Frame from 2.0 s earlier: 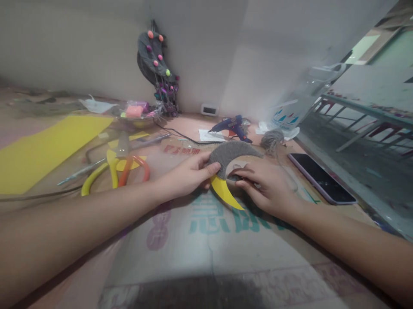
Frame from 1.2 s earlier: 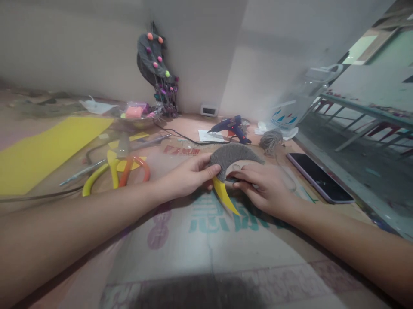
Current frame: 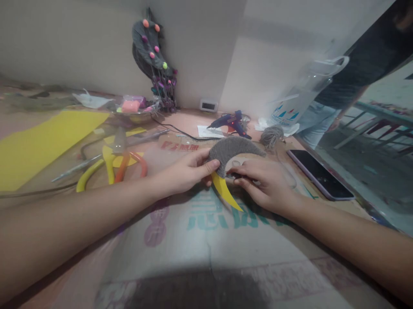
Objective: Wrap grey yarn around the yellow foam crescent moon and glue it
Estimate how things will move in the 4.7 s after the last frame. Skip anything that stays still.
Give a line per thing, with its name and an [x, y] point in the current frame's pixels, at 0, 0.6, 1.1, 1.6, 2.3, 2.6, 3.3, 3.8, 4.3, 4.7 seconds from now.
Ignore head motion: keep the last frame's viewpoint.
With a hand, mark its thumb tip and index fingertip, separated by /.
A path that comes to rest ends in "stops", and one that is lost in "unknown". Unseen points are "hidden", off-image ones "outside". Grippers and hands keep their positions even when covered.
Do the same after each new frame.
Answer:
yellow foam crescent wrapped in grey yarn: [220, 159] [220, 158] [220, 159] [220, 159] [221, 159] [220, 160] [220, 160] [220, 161] [218, 160] [211, 156]
left hand: [226, 165]/[227, 167] [226, 164]/[226, 167] [228, 165]/[227, 166] [228, 165]/[228, 166] [226, 165]/[226, 166] [225, 165]/[224, 167] [227, 165]/[227, 168] [228, 166]/[226, 168] [225, 167]/[222, 163] [222, 162]/[227, 154]
right hand: [238, 179]/[229, 175] [238, 179]/[228, 174] [238, 179]/[227, 175] [238, 180]/[228, 174] [238, 179]/[226, 172] [237, 180]/[226, 174] [237, 180]/[227, 174] [235, 180]/[225, 175] [234, 181]/[235, 177] [228, 177]/[226, 183]

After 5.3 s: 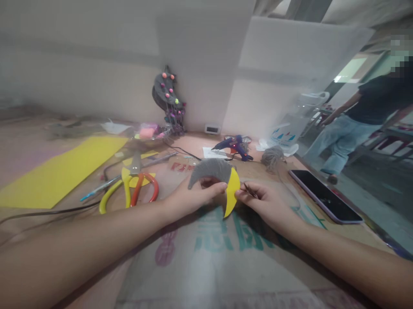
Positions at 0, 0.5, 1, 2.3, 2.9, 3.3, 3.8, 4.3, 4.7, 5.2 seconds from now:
yellow foam crescent wrapped in grey yarn: [222, 173] [224, 170] [225, 170] [226, 172] [221, 177] [219, 179] [221, 181] [221, 182] [222, 183] [221, 176]
small pink thread snips: [250, 191] [248, 192] [247, 191] [248, 192] [247, 195] [240, 196] [238, 200] [237, 201] [237, 201] [253, 193]
left hand: [229, 184]/[228, 184] [224, 183]/[218, 194] [226, 185]/[221, 193] [225, 182]/[221, 196] [222, 177]/[220, 188] [224, 181]/[218, 195] [224, 185]/[217, 201] [224, 185]/[217, 202] [223, 184]/[217, 201] [222, 174]/[225, 180]
right hand: [233, 192]/[236, 201] [232, 192]/[236, 201] [232, 193]/[237, 202] [234, 193]/[238, 203] [235, 197]/[239, 198] [241, 202]/[232, 191] [237, 204]/[235, 198] [235, 202]/[236, 198] [235, 201]/[236, 200] [237, 195]/[234, 200]

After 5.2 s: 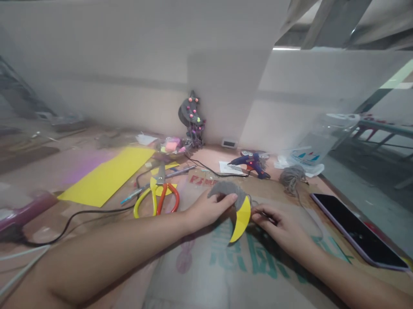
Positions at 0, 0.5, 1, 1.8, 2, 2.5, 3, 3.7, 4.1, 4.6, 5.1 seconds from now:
yellow foam crescent wrapped in grey yarn: [236, 196] [242, 195] [242, 193] [241, 186] [241, 178] [243, 156] [235, 160] [218, 142] [221, 152] [220, 149] [218, 146]
small pink thread snips: [268, 217] [267, 211] [263, 209] [264, 203] [267, 193] [271, 172] [276, 175] [203, 200] stops
blue hot glue gun: [250, 162] [250, 162] [250, 162] [250, 162] [250, 162] [250, 162] [250, 162] [250, 162] [250, 162] [250, 161] [264, 162]
grey yarn strand: hidden hidden hidden hidden hidden hidden [252, 193] [236, 169] [240, 172] [221, 177] [221, 177]
left hand: [237, 194]/[240, 199] [243, 206]/[239, 212] [240, 206]/[234, 218] [243, 200]/[238, 206] [242, 191]/[237, 199] [251, 164]/[231, 180] [238, 170]/[213, 181] [224, 150]/[211, 162] [226, 161]/[219, 166] unknown
right hand: [252, 216]/[248, 221] [247, 212]/[251, 220] [248, 214]/[253, 220] [251, 205]/[248, 207] [250, 195]/[251, 200] [256, 173]/[264, 186] [256, 173]/[250, 166] [237, 183]/[234, 187] [238, 170]/[234, 166] [251, 167]/[252, 163] unknown

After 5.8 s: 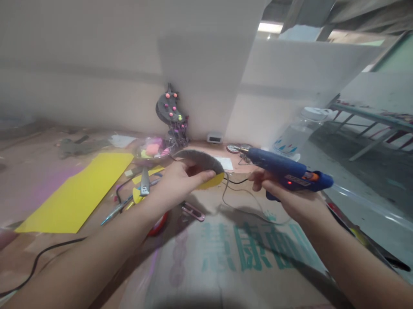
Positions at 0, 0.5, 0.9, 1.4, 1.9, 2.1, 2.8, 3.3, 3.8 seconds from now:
blue hot glue gun: [286, 172] [284, 178] [267, 189] [260, 191] [259, 190] [259, 190] [260, 190] [261, 188] [263, 187]
left hand: [215, 173]/[211, 172] [217, 169]/[216, 167] [208, 160]/[204, 160] [205, 163]/[202, 163] stops
right hand: [259, 181]/[254, 179] [259, 188]/[250, 185] [250, 202]/[244, 197] [243, 200]/[248, 204] [240, 199]/[249, 201] [239, 199]/[248, 198] [241, 199]/[248, 200] [243, 196]/[251, 197] [244, 195]/[248, 187]

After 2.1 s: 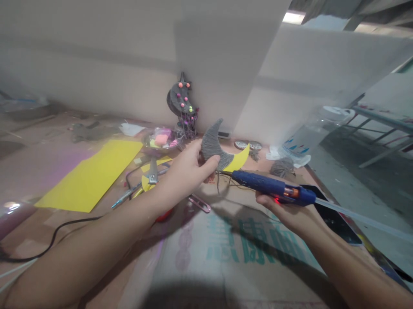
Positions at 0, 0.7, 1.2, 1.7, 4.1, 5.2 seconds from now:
yellow foam crescent wrapped in grey yarn: [219, 156] [219, 156] [218, 155] [219, 156] [220, 158] [213, 141]
blue hot glue gun: [272, 187] [272, 187] [274, 186] [276, 185] [278, 179] [265, 168]
left hand: [218, 158]/[214, 157] [218, 158]/[214, 158] [218, 157]/[214, 158] [219, 158]/[215, 157] [219, 159]/[219, 153] [213, 139]/[207, 136]
right hand: [250, 195]/[258, 194] [251, 195]/[258, 196] [253, 192]/[261, 194] [255, 191]/[259, 184] [258, 183]/[264, 180] unknown

